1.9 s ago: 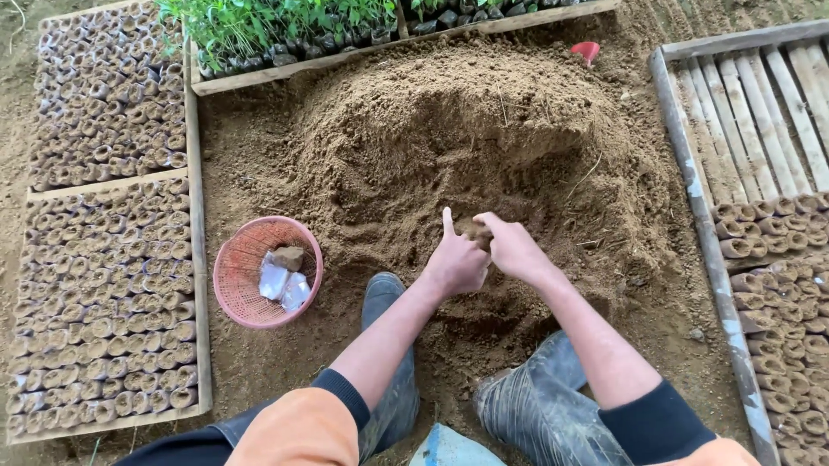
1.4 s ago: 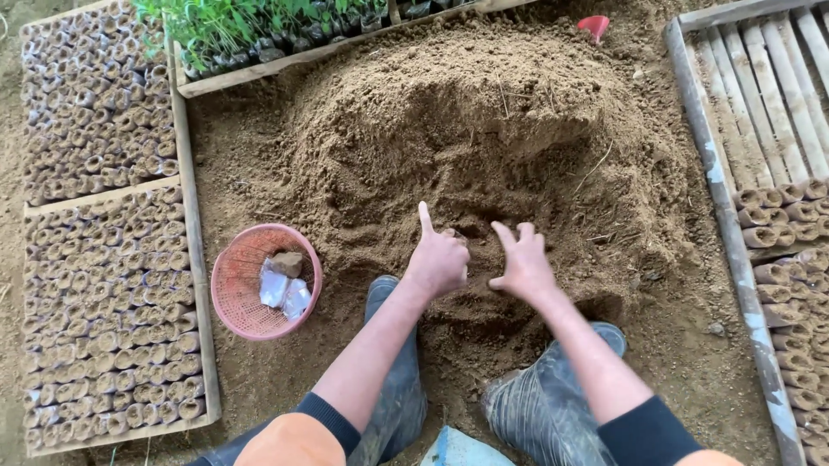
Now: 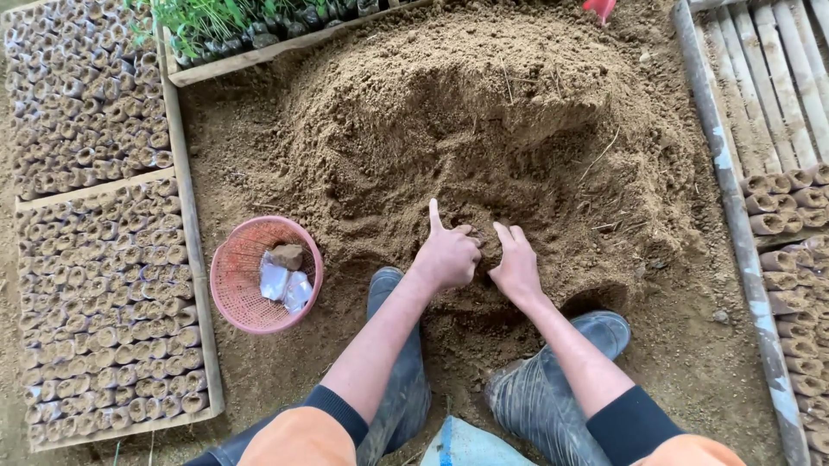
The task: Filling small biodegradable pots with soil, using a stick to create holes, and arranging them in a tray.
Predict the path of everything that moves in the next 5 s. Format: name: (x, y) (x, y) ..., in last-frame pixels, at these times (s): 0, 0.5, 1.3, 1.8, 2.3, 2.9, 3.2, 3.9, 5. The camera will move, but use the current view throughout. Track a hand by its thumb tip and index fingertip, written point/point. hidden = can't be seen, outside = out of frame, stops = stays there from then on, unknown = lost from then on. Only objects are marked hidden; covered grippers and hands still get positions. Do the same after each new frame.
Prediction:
small soil-filled seedling pot: (471, 238) (472, 232) (475, 238) (482, 240) (458, 219) (469, 236) (474, 243) (470, 243) (478, 246)
left hand: (471, 259)/(474, 262) (477, 258)/(477, 251) (477, 261)/(477, 263) (482, 261)/(485, 250) (444, 223)/(452, 235) (476, 263)/(478, 253) (467, 260)/(471, 263) (466, 261)/(470, 261) (482, 274)/(480, 268)
right hand: (494, 260)/(495, 224) (502, 268)/(470, 218) (512, 252)/(497, 230) (509, 272)/(474, 212) (473, 266)/(492, 226) (497, 270)/(462, 234) (502, 250)/(478, 212) (491, 278)/(457, 234) (493, 266)/(471, 229)

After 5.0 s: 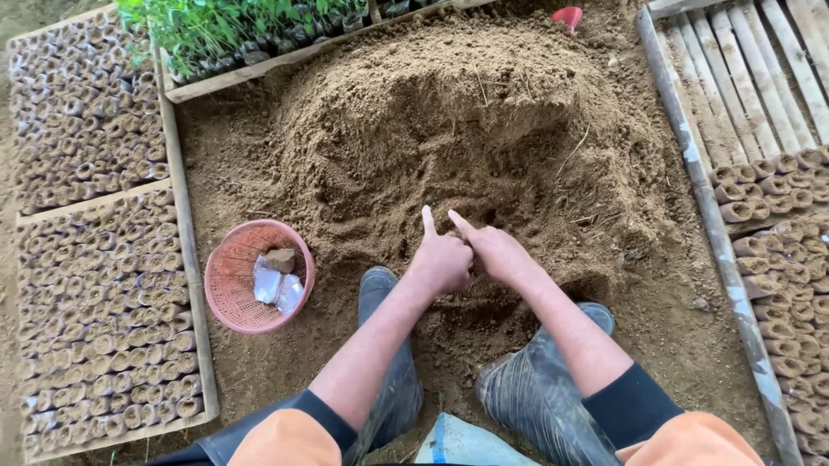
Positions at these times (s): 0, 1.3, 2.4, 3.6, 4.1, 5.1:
small soil-filled seedling pot: (462, 241) (468, 223) (459, 222) (474, 227) (473, 222) (466, 230)
left hand: (468, 266)/(465, 262) (444, 200)/(480, 220) (444, 203)/(468, 209) (483, 222)/(483, 236) (477, 237)/(482, 224) (466, 212)/(481, 215)
right hand: (477, 258)/(455, 224) (506, 234)/(469, 209) (487, 196)/(476, 185) (504, 230)/(476, 220) (481, 234)/(482, 235) (511, 235)/(457, 222)

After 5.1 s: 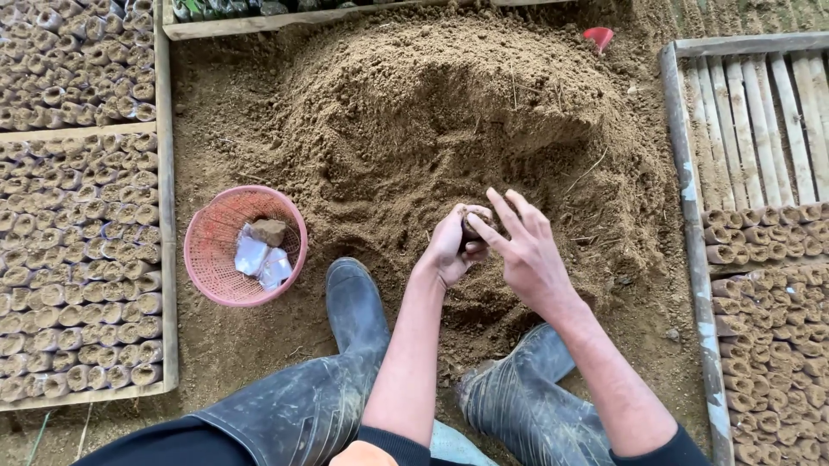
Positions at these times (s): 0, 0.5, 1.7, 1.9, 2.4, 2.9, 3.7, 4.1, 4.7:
small soil-filled seedling pot: (473, 228) (411, 216) (465, 221) (464, 225) (445, 222) (427, 219) (468, 224) (460, 223) (459, 227)
left hand: (476, 210)/(491, 215) (408, 197)/(418, 214) (461, 207)/(474, 212) (458, 209)/(474, 211) (438, 205)/(449, 219) (427, 204)/(433, 217) (464, 208)/(477, 214) (456, 203)/(469, 212) (453, 209)/(466, 215)
right hand: (519, 240)/(469, 219) (467, 244)/(457, 237) (502, 238)/(466, 204) (495, 243)/(456, 215) (492, 235)/(473, 192) (492, 228)/(489, 216) (513, 198)/(505, 191) (499, 243)/(459, 207) (501, 244)/(450, 213)

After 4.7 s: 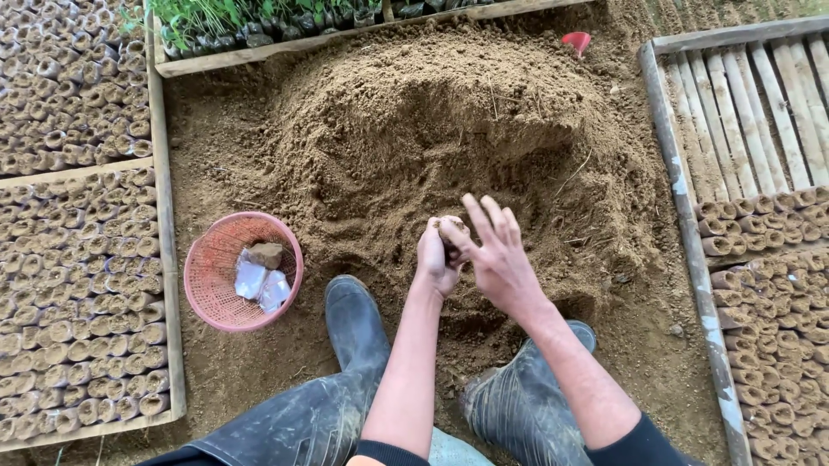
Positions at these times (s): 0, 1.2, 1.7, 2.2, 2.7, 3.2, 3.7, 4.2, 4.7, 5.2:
right hand: (494, 250)/(441, 224) (491, 252)/(447, 225) (498, 253)/(452, 223) (495, 249)/(462, 219) (482, 254)/(446, 236) (482, 247)/(452, 231) (489, 250)/(444, 224) (493, 256)/(441, 229) (503, 251)/(457, 220) (492, 260)/(437, 237)

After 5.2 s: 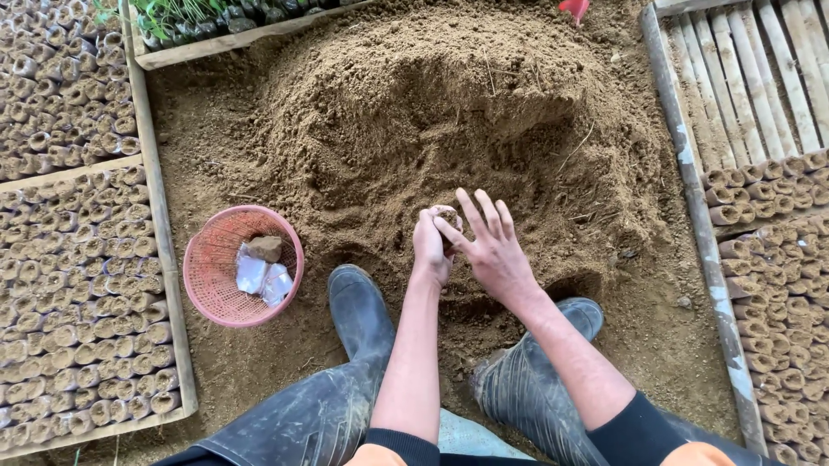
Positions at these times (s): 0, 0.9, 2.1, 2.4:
right hand: (493, 241)/(435, 221) (499, 234)/(447, 210) (482, 237)/(445, 211) (484, 233)/(452, 213)

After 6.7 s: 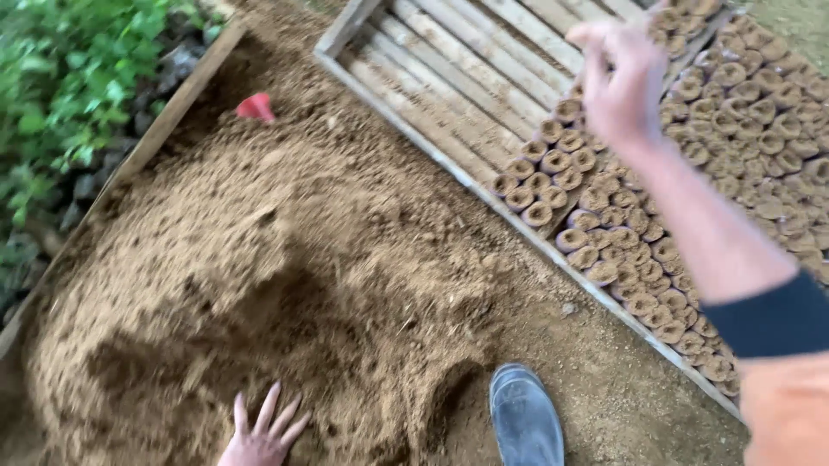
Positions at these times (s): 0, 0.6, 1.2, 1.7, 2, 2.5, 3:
left hand: (303, 463)/(311, 414) (308, 375)/(293, 362) outside/(298, 454) (313, 387)/(313, 377) (299, 397)/(299, 383) outside/(253, 426) outside/(281, 405)
right hand: (590, 42)/(569, 44) (370, 424)/(343, 398) (396, 409)/(325, 409) (332, 377)/(329, 375) (321, 403)/(308, 395) (266, 412)/(275, 383) (298, 411)/(290, 374)

